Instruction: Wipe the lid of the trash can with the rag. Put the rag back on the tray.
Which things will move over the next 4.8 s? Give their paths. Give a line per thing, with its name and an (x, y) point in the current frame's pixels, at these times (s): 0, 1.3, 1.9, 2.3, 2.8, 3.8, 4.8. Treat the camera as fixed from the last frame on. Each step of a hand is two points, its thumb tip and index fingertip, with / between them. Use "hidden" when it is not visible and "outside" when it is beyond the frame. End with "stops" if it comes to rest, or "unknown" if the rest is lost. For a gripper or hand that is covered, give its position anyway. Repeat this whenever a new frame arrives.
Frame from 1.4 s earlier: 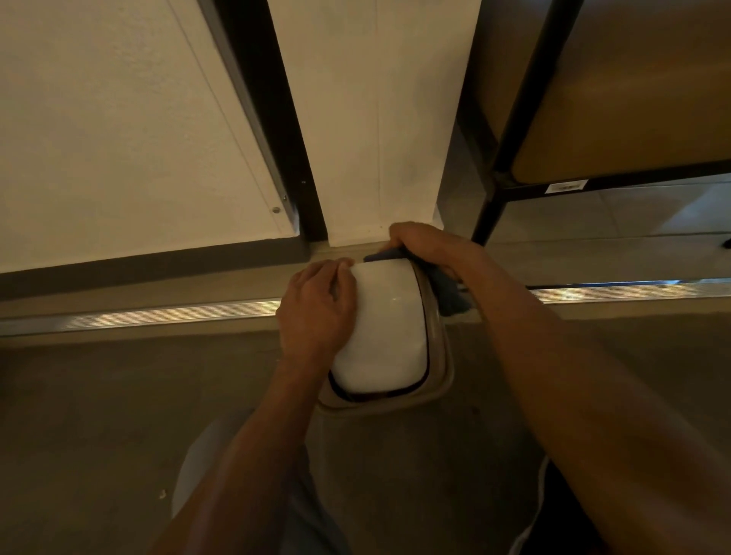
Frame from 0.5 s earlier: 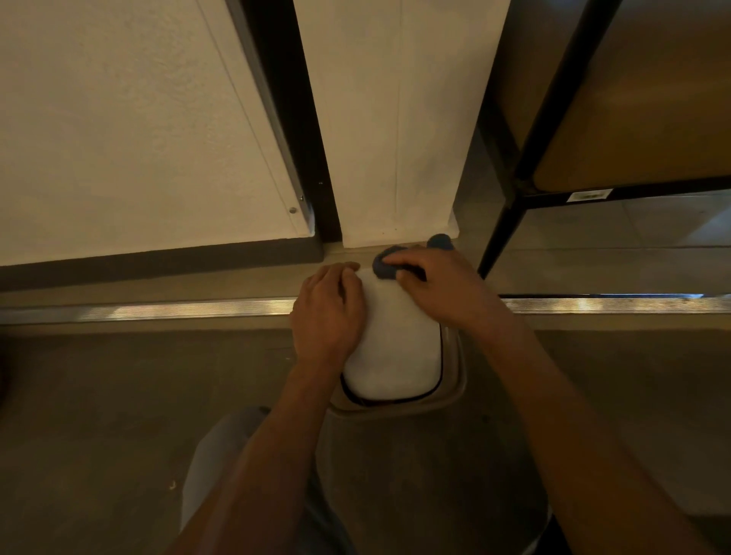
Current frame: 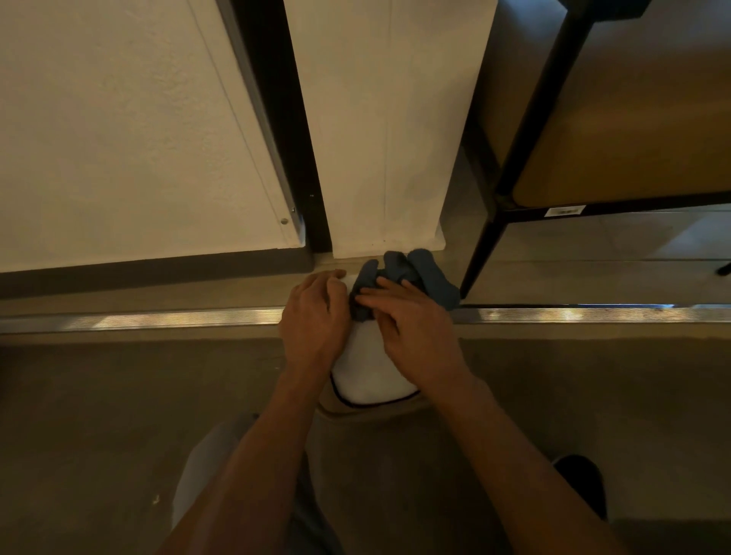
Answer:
blue rag: (407, 279) (449, 258) (490, 264) (484, 295) (475, 282) hidden hidden
left hand: (331, 279)/(342, 277) (368, 263)/(365, 241) (458, 233)/(463, 218) (456, 264)/(466, 247) (450, 273)/(454, 264) unknown
right hand: (382, 314)/(364, 297) (450, 216)/(436, 198) (516, 212)/(498, 195) (492, 253)/(486, 233) (495, 256)/(487, 235) unknown

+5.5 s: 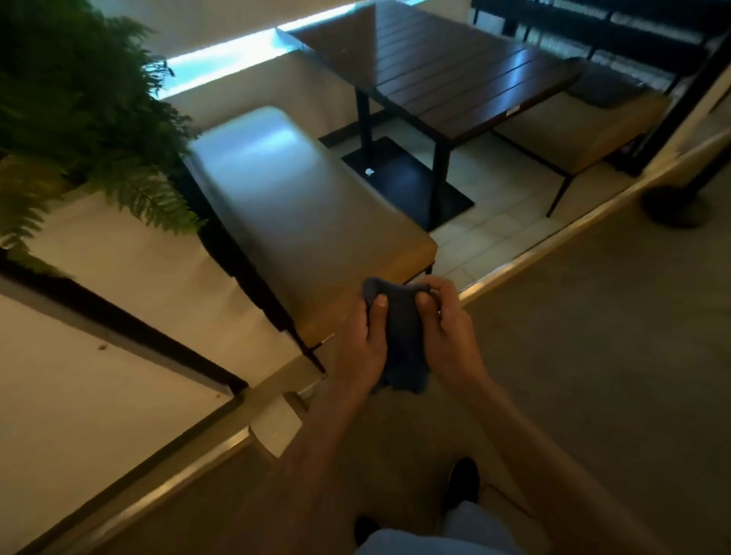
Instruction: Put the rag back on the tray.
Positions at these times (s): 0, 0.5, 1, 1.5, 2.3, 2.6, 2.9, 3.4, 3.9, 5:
blue rag: (402, 333) (541, 309) (593, 253) (638, 162) outside outside outside outside outside (632, 21)
left hand: (381, 297)/(389, 307) (527, 274)/(538, 280) (584, 223)/(588, 228) (637, 138)/(634, 147) outside outside outside outside outside (631, 18)/(624, 24)
right hand: (424, 292)/(412, 284) (563, 278)/(556, 272) (617, 229)/(610, 226) (664, 149)/(658, 144) outside outside outside outside outside (637, 17)/(632, 19)

